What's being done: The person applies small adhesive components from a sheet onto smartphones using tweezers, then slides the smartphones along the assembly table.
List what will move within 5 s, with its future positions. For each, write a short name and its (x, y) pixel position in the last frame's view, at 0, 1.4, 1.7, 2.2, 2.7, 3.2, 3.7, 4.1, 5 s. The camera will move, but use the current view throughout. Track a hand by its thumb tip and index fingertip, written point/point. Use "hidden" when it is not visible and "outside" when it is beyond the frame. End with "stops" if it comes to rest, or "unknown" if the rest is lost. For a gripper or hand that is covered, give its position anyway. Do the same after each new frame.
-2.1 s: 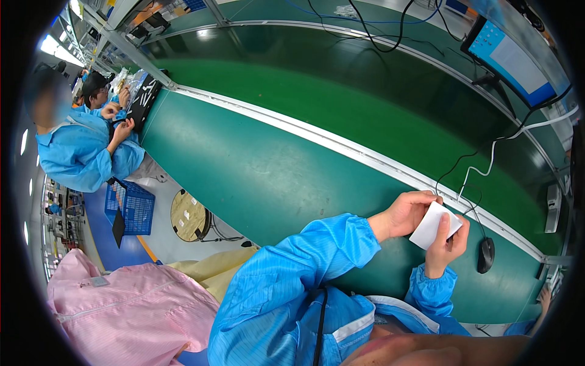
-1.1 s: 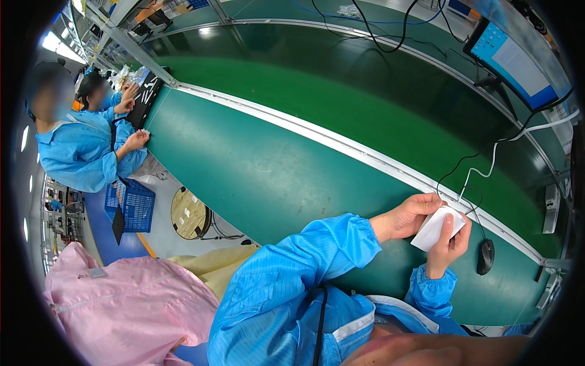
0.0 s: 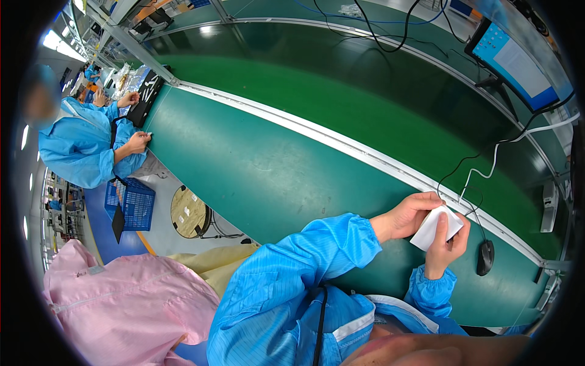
white sheet of small adhesive components: (435, 228) (437, 227) (435, 228) (432, 232) (433, 229) (434, 217) (433, 207) (431, 194) (443, 183)
left hand: (438, 201)/(440, 205) (439, 201)/(443, 206) (440, 205)/(442, 208) (437, 209)/(435, 213) (438, 199)/(443, 209) (432, 184)/(442, 196) (437, 199)/(437, 190) (431, 182)/(428, 173) (425, 176)/(426, 175)

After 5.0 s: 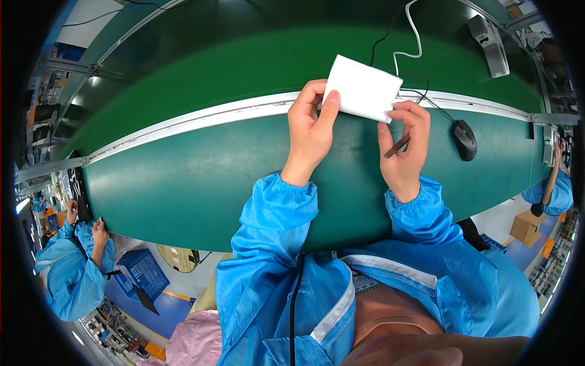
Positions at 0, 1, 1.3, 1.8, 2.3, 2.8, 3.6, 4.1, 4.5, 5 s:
white sheet of small adhesive components: (364, 89) (362, 115) (358, 121) (352, 105) (357, 75) (355, 92) (361, 86) (371, 100) (371, 112) (367, 129)
metal tweezers: (398, 145) (405, 142) (401, 144) (407, 148) (404, 151) (398, 153) (397, 157) (406, 155) (407, 157) (408, 145)
left hand: (335, 94)/(337, 90) (304, 87)/(312, 76) (314, 91)/(326, 79) (318, 97)/(314, 82) (343, 107)/(342, 81) (362, 120)/(362, 99) (331, 98)/(334, 81) (350, 116)/(340, 85) (360, 131)/(346, 87) (352, 123)/(349, 114)
right hand: (384, 127)/(390, 115) (391, 134)/(393, 124) (387, 133)/(389, 126) (391, 127)/(398, 119) (380, 134)/(392, 108) (367, 132)/(385, 106) (372, 134)/(384, 114) (383, 128)/(399, 104) (386, 131)/(400, 110) (384, 125)/(401, 105)

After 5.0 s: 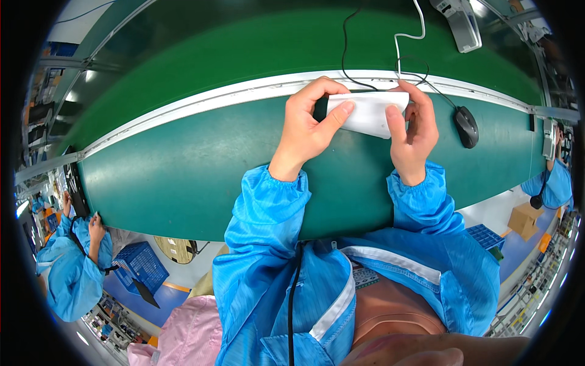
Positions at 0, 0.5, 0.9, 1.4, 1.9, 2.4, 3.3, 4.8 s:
white sheet of small adhesive components: (367, 112) (367, 117) (362, 113) (364, 117) (364, 116) (326, 72) (272, 60) (337, 75)
metal tweezers: (409, 128) (410, 129) (435, 126) hidden hidden hidden hidden (424, 105)
white smartphone terminal with blue screen: (460, 22) (460, 22) (460, 22) (446, 15) (435, 11) (461, 44) (359, 111) (350, 152)
left hand: (352, 105)/(348, 96) (348, 101)/(344, 96) (344, 96)/(340, 92) (352, 97)/(348, 94) (350, 98)/(345, 95) (289, 67)/(291, 65) (236, 61)/(237, 56) (335, 105)/(326, 67)
right hand: (385, 108)/(402, 88) (386, 106)/(399, 97) (415, 93)/(428, 84) outside outside (455, 22)/outside (339, 111)/(335, 101) (438, 71)/(429, 72)

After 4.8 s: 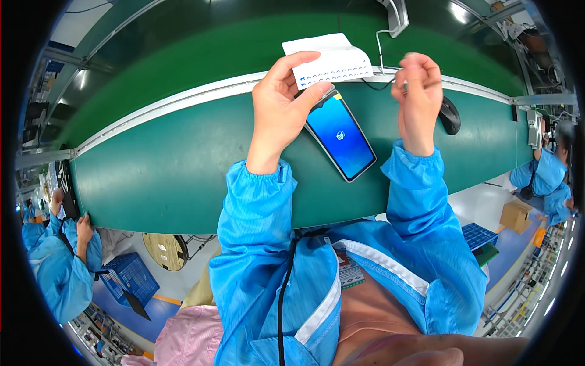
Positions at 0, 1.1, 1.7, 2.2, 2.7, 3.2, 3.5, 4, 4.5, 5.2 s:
white sheet of small adhesive components: (327, 61) (313, 60) (315, 79) (315, 78) (316, 77) (315, 75) (315, 75) (313, 74) (316, 76) (263, 84)
metal tweezers: (405, 88) (390, 90) (405, 98) (403, 99) (405, 100) (404, 101) (404, 102) (403, 102) (402, 98) (370, 93)
left hand: (326, 88)/(318, 55) (339, 89)/(323, 65) (344, 94)/(331, 71) (344, 94)/(332, 72) (345, 94)/(332, 72) (345, 95)/(333, 73) (345, 95)/(333, 74) (346, 96)/(331, 73) (347, 96)/(334, 73) (289, 88)/(270, 67)
right hand: (415, 57)/(407, 60) (436, 70)/(392, 78) (394, 91)/(395, 87) (393, 90)/(393, 87) (396, 90)/(395, 87) (393, 91)/(395, 88) (392, 92)/(394, 89) (390, 93)/(392, 90) (396, 87)/(391, 84) (373, 86)/(364, 86)

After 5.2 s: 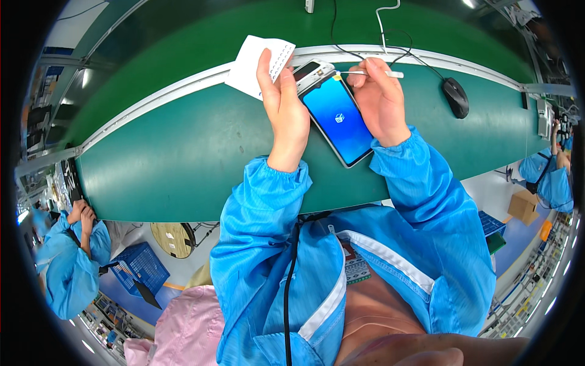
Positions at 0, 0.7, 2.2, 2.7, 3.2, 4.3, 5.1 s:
white sheet of small adhesive components: (259, 67) (271, 57) (273, 56) (276, 56) (280, 58) (241, 96) (87, 148)
metal tweezers: (372, 73) (370, 78) (368, 82) (368, 82) hidden (391, 79) (389, 80)
white smartphone terminal with blue screen: (335, 113) (325, 122) (325, 121) (324, 121) (325, 121) (308, 124) (114, 164)
left hand: (286, 69)/(266, 49) (295, 66)/(282, 44) (296, 67)/(285, 44) (310, 78)/(288, 44) (317, 83)/(294, 46) (316, 113)/(248, 72) (116, 131)/(89, 129)
right hand: (374, 65)/(366, 66) (357, 67)/(358, 76) stops

